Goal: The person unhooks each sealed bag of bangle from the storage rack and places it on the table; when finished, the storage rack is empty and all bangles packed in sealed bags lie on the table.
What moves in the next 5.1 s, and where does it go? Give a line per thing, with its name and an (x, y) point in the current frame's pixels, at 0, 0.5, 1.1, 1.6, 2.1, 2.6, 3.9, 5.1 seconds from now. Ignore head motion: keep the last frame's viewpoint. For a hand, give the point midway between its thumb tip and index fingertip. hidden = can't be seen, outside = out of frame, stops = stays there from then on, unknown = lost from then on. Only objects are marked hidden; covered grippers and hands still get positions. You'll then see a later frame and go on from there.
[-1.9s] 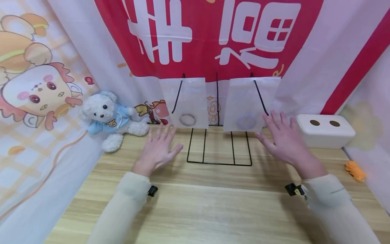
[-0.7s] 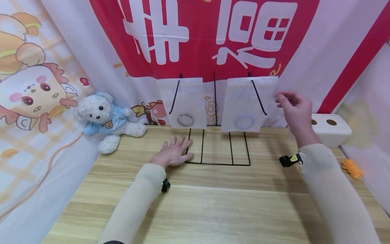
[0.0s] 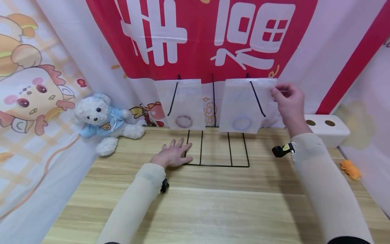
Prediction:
sealed bag with purple bangle: (246, 106) (245, 106) (248, 108) (251, 116) (255, 124) (257, 130) (280, 167) (293, 187)
right hand: (269, 86) (270, 85) (272, 87) (276, 92) (280, 99) (284, 106) (311, 145) (304, 152)

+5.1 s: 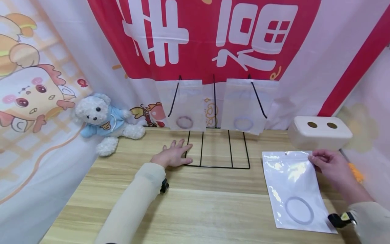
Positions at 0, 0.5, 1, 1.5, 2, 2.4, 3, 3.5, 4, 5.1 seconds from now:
sealed bag with purple bangle: (294, 190) (296, 193) (298, 190) (301, 189) stops
right hand: (305, 154) (303, 161) (306, 160) (309, 159) (311, 156) (303, 139) (286, 110) (276, 94) (271, 89) (274, 88)

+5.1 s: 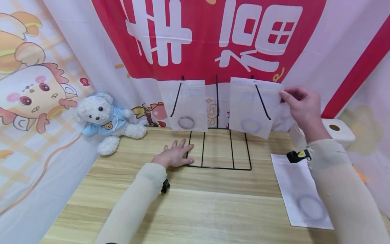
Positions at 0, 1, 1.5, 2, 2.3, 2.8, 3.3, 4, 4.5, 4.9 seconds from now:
sealed bag with purple bangle: (254, 110) (257, 121) (258, 127) (261, 135) (263, 140) (265, 147) (269, 160) (261, 163) (258, 181) (257, 186)
right hand: (277, 89) (283, 96) (287, 105) (290, 114) (293, 119) (300, 126) (303, 139) (282, 139) (273, 152) (270, 157)

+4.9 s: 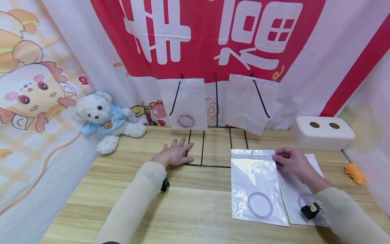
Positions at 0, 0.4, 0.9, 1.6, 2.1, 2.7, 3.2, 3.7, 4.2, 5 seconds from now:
sealed bag with white bangle: (249, 104) (249, 104) (249, 104) (249, 104) (249, 104) (249, 104) (248, 107) (250, 115) (250, 124) (258, 138)
right hand: (269, 156) (268, 158) (270, 151) (281, 105) (276, 86) (273, 85) (275, 86) (278, 91) (284, 99) (292, 115)

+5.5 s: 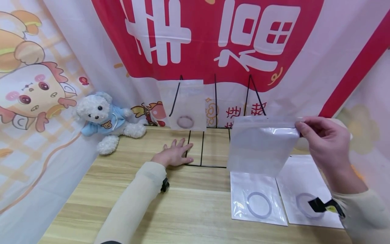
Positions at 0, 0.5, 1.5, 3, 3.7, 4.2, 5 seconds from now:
sealed bag with white bangle: (261, 146) (241, 158) (209, 174) (207, 183) stops
right hand: (295, 123) (273, 135) (231, 145) (226, 152) (240, 140) stops

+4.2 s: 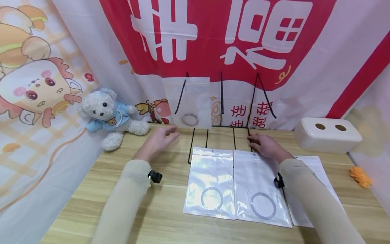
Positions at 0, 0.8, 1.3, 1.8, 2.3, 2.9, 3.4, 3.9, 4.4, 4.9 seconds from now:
sealed bag with brownish bangle: (189, 103) (189, 103) (189, 104) (187, 103) (183, 105) (181, 122) (177, 132) (174, 137) (172, 140) (159, 160)
left hand: (176, 130) (164, 89) (163, 84) (163, 87) (159, 87) (156, 97) (150, 106) (147, 112) (142, 115) (137, 130)

